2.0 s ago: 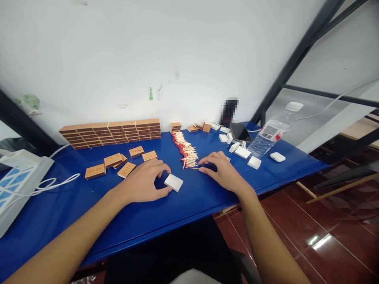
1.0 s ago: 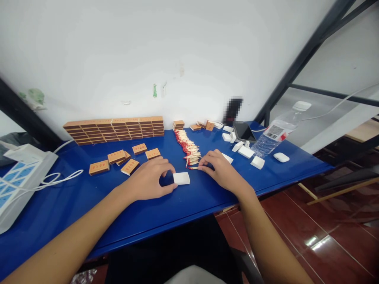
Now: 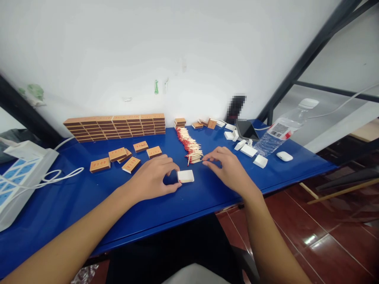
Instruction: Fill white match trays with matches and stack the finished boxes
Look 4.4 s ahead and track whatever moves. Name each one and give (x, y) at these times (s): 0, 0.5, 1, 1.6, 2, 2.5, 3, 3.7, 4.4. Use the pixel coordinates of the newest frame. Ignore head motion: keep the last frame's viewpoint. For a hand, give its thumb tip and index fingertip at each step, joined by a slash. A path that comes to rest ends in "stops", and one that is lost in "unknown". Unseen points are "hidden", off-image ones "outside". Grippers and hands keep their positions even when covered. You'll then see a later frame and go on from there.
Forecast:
small bunch of red-tipped matches: hidden hidden (198, 166) (199, 168) (185, 178) hidden hidden hidden hidden
right hand: (204, 162)/(202, 163) (201, 162)/(197, 162) (204, 164)/(204, 169) (204, 166)/(204, 170) (191, 176)/(191, 180) (194, 172)/(193, 176) (201, 164)/(199, 165) (203, 167)/(204, 170) (203, 168)/(199, 169)

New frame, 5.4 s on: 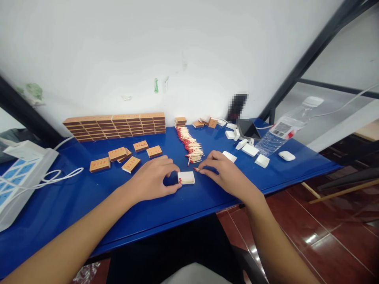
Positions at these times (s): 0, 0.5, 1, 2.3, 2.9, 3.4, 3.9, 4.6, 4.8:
small bunch of red-tipped matches: (198, 170) (198, 170) (199, 171) (185, 178) hidden hidden hidden hidden hidden
right hand: (201, 169)/(197, 169) (201, 170)/(200, 171) (200, 169)/(202, 172) (185, 174)/(185, 177) (201, 166)/(201, 169) (201, 163)/(199, 164) (202, 161)/(198, 161) (200, 160)/(197, 161) (199, 160)/(198, 163)

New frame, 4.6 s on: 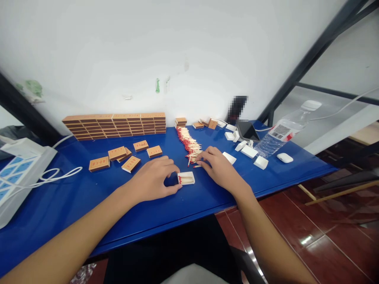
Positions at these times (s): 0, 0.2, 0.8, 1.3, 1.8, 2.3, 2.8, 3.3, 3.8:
small bunch of red-tipped matches: (197, 166) (197, 166) (198, 167) (198, 168) (195, 171) (186, 177) hidden hidden hidden
right hand: (201, 161)/(197, 162) (200, 160)/(198, 163) (201, 165)/(201, 169) (201, 166)/(201, 169) (198, 169)/(198, 172) (193, 174)/(190, 176) (201, 164)/(199, 165) (201, 163)/(199, 164) (202, 166)/(201, 167)

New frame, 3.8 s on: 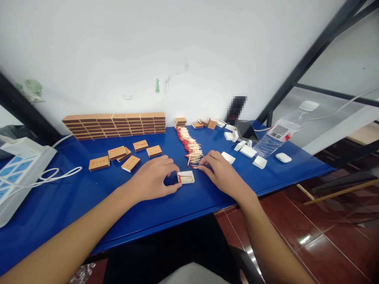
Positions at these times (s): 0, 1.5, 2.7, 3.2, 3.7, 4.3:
right hand: (201, 165)/(200, 167) (201, 168)/(202, 170) (200, 167)/(201, 171) (198, 166)/(199, 168) (199, 167)/(201, 170) (198, 173)/(199, 175)

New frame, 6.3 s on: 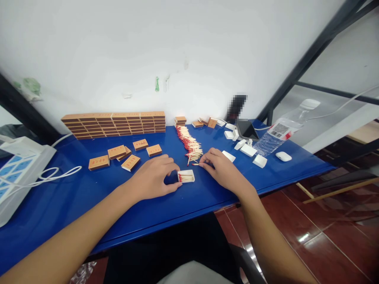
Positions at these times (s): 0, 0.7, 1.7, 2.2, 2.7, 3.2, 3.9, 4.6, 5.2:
small bunch of red-tipped matches: (196, 164) (198, 165) (198, 165) (198, 165) (197, 165) (186, 174) hidden hidden hidden
right hand: (202, 162)/(201, 166) (200, 159)/(200, 163) (203, 163)/(204, 167) (203, 163)/(204, 167) (204, 163)/(203, 168) (192, 173)/(191, 175) (200, 167)/(200, 170) (200, 161)/(195, 160) (199, 162)/(197, 163)

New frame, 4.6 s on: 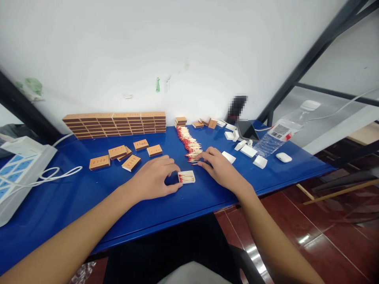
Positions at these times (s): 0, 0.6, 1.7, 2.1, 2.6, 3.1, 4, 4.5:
small bunch of red-tipped matches: (195, 163) (194, 164) (187, 175) hidden hidden hidden hidden hidden
right hand: (200, 162)/(195, 160) (199, 162)/(197, 164) (192, 174)/(192, 175) (201, 160)/(196, 159) (199, 161)/(193, 160) (199, 161)/(192, 160) (199, 162)/(194, 160) (200, 163)/(199, 164)

